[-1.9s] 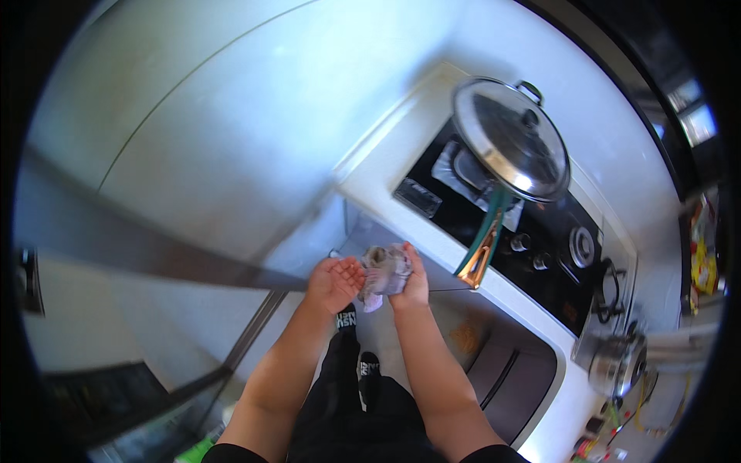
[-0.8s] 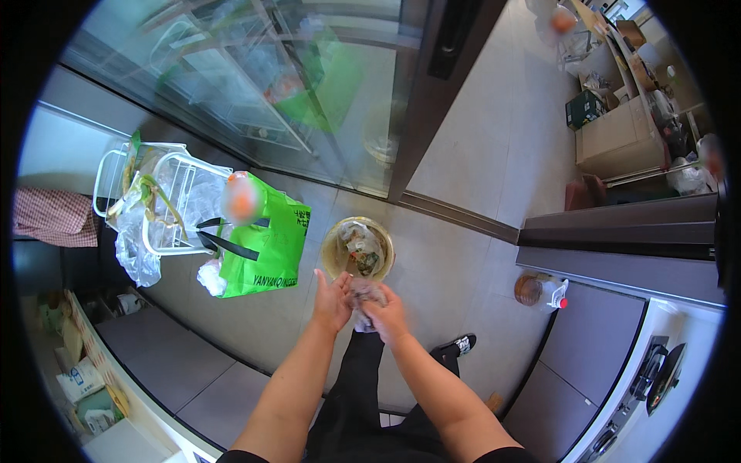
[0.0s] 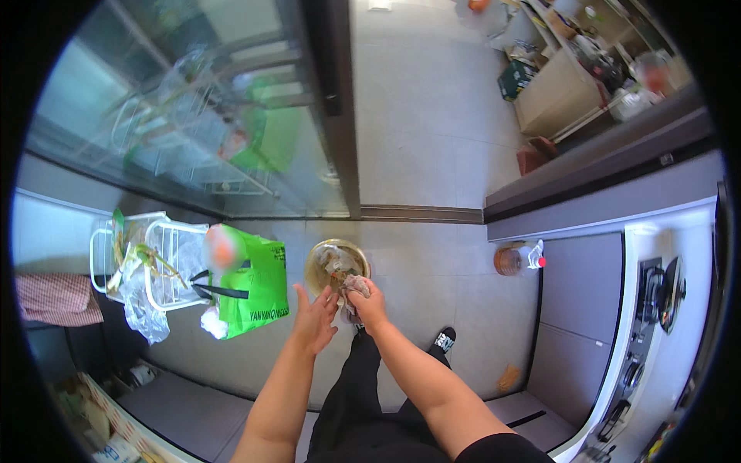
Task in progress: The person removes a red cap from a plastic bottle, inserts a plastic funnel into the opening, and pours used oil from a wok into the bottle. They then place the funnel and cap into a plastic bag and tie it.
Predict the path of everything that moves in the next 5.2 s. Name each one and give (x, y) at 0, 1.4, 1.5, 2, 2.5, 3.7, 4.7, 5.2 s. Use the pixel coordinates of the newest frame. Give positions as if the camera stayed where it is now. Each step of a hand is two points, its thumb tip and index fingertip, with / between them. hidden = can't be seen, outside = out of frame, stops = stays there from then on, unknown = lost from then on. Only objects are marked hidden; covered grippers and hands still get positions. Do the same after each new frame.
pink and white cleaning cloth: (353, 291) (633, 315) (636, 308) stops
large clear plastic oil bottle: (516, 259) (516, 259) (516, 259) (516, 259) (520, 263) outside outside outside
red bottle cap: (541, 263) (541, 263) (541, 263) (541, 263) (531, 266) outside outside outside
left hand: (295, 285)/(329, 291) (630, 278)/(627, 288) (618, 284)/(612, 292) (521, 265)/(518, 260) (520, 260)/(516, 262) outside outside outside
right hand: (347, 295)/(346, 282) (624, 311)/(632, 304) (627, 313)/(636, 306) (531, 286)/(536, 278) (523, 272)/(531, 268) outside outside outside

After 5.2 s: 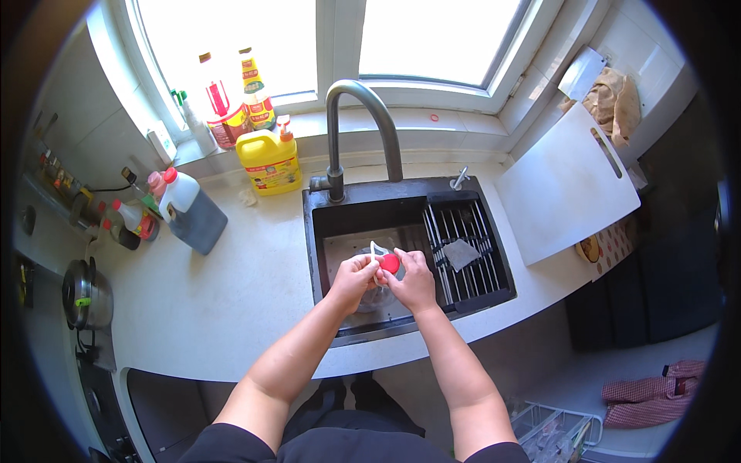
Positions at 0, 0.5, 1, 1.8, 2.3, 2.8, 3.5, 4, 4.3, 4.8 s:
large clear plastic oil bottle: (374, 285) (367, 289) (365, 293) (366, 293) (359, 291) stops
red bottle cap: (389, 263) (369, 271) (369, 270) (371, 268) (320, 331) (287, 349) hidden hidden hidden hidden
left hand: (378, 259)/(385, 259) (345, 269)/(351, 269) (361, 272)/(350, 261) (352, 279)/(339, 264) (312, 319)/(300, 311) (268, 365)/(266, 358) outside unknown
right hand: (385, 272)/(398, 252) (367, 282)/(371, 262) (363, 278)/(370, 257) (370, 274)/(367, 254) (323, 337)/(320, 314) (298, 352)/(295, 334) (131, 462)/(129, 456) (103, 444)/(115, 454) (102, 443)/(112, 457) unknown

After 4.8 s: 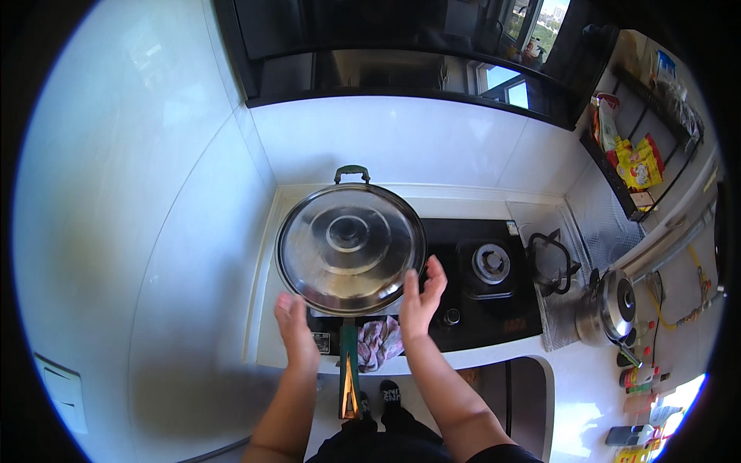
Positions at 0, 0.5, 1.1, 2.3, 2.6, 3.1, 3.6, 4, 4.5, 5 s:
black wok with green handle: (351, 250) (351, 253) (466, 313) outside stops
steel wok lid with black knob: (350, 244) (349, 247) (471, 311) outside outside outside outside outside outside (595, 410)
left hand: (294, 301)/(290, 295) (359, 355)/(358, 356) (398, 431)/(399, 421) outside outside outside outside outside (620, 455)/(630, 446) (587, 413)/(592, 404)
right hand: (412, 277)/(429, 264) (334, 335)/(338, 350) (389, 407)/(379, 409) outside outside outside outside outside outside (570, 453)/(568, 444)

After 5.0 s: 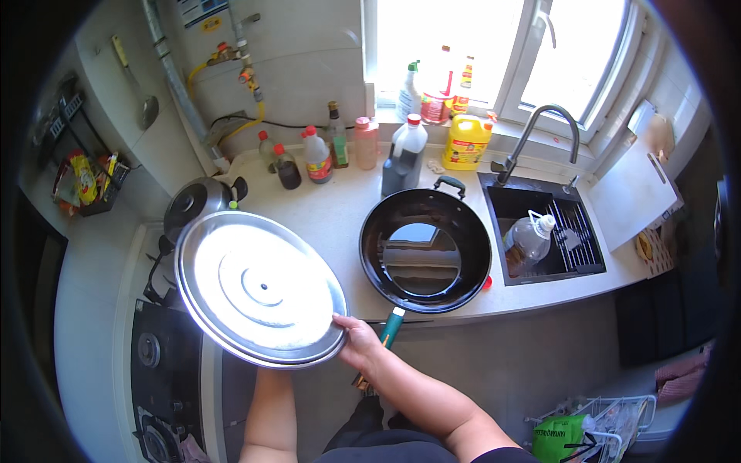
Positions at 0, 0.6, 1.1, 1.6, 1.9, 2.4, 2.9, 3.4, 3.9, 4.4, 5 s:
steel wok lid with black knob: (263, 287) (298, 269) (306, 240) stops
translucent plastic bag: hidden hidden hidden hidden (566, 406) (566, 406) (569, 405) (580, 389) (618, 364) (640, 318) (640, 309)
green cut-bottle funnel: hidden hidden hidden hidden hidden hidden (570, 405) (582, 389) (618, 365) (626, 349) (638, 319)
left hand: (256, 306)/(259, 287) (278, 313)/(275, 306) (306, 296)/(298, 292) (540, 317)/(550, 317) (603, 341)/(604, 352) (599, 364)/(590, 375) (585, 384)/(577, 391) (578, 384)/(574, 381) (607, 356)/(606, 355) (639, 338)/(643, 323) (636, 312)/(635, 302)
right hand: (335, 312)/(323, 311) (336, 287)/(337, 287) (405, 306)/(413, 295) (560, 344)/(557, 327) (604, 361)/(604, 355) (588, 382)/(587, 382) (564, 413)/(559, 412) (573, 385)/(573, 387) (617, 364)/(621, 365) (642, 332)/(640, 332) (642, 308)/(641, 303)

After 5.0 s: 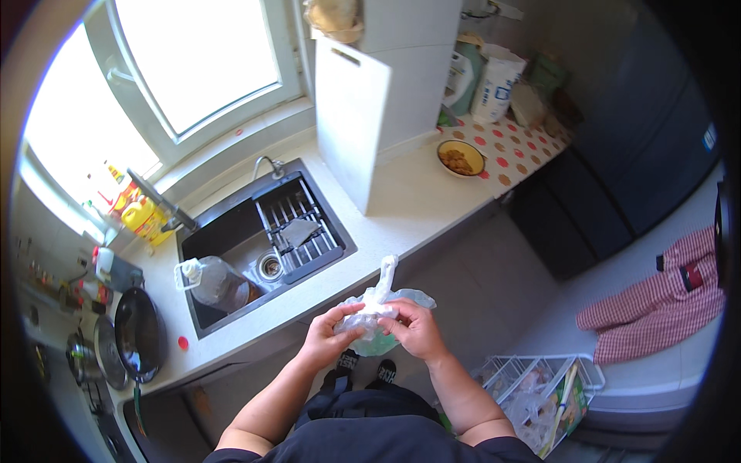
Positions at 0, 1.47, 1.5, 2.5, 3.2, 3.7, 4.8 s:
translucent plastic bag: (380, 318) (256, 281) (257, 279) (285, 264) (361, 236) (421, 223) (427, 231)
green cut-bottle funnel: (376, 340) (259, 310) (260, 307) (297, 275) (371, 243) (425, 208) (430, 218)
left hand: (364, 330)/(363, 311) (250, 295)/(251, 287) (249, 293)/(251, 287) (239, 273)/(242, 267) (303, 230)/(304, 232) (372, 260)/(375, 255) (386, 242)/(391, 220)
right hand: (383, 316)/(380, 308) (258, 288)/(264, 278) (261, 284)/(263, 277) (330, 233)/(332, 232) (437, 214)/(431, 210) (478, 191)/(465, 182) (470, 212)/(484, 201)

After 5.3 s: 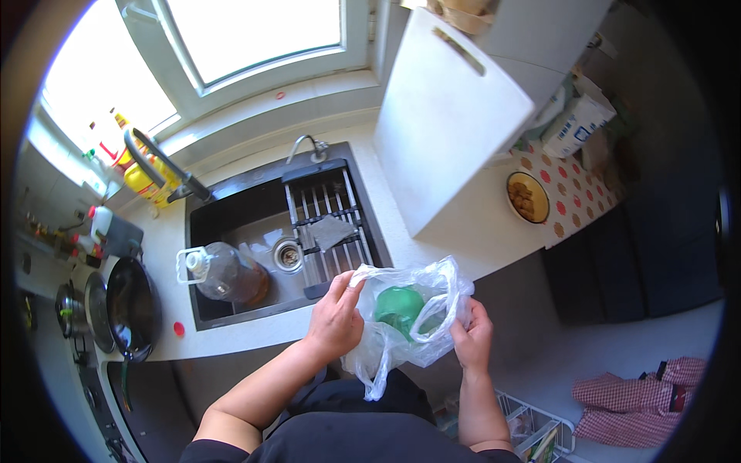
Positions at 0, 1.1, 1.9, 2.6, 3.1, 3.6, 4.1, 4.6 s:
translucent plastic bag: (405, 318) (412, 327) (457, 411) (457, 391) (457, 325) (462, 260) (478, 247) (471, 236)
green cut-bottle funnel: (399, 309) (413, 319) (483, 415) (514, 401) (533, 350) (569, 276) (537, 253) (515, 265)
left hand: (353, 310)/(363, 276) (350, 333)/(371, 294) (439, 384)/(461, 365) (434, 376)/(456, 348) (432, 313)/(432, 276) (438, 263)/(418, 242) (470, 267)/(437, 257) (463, 284)/(446, 267)
right hand: (452, 316)/(461, 299) (442, 316)/(441, 313) (487, 431)/(478, 430) (528, 416)/(519, 416) (554, 367)/(545, 367) (587, 286)/(578, 289) (558, 260)/(550, 266) (539, 271)/(531, 279)

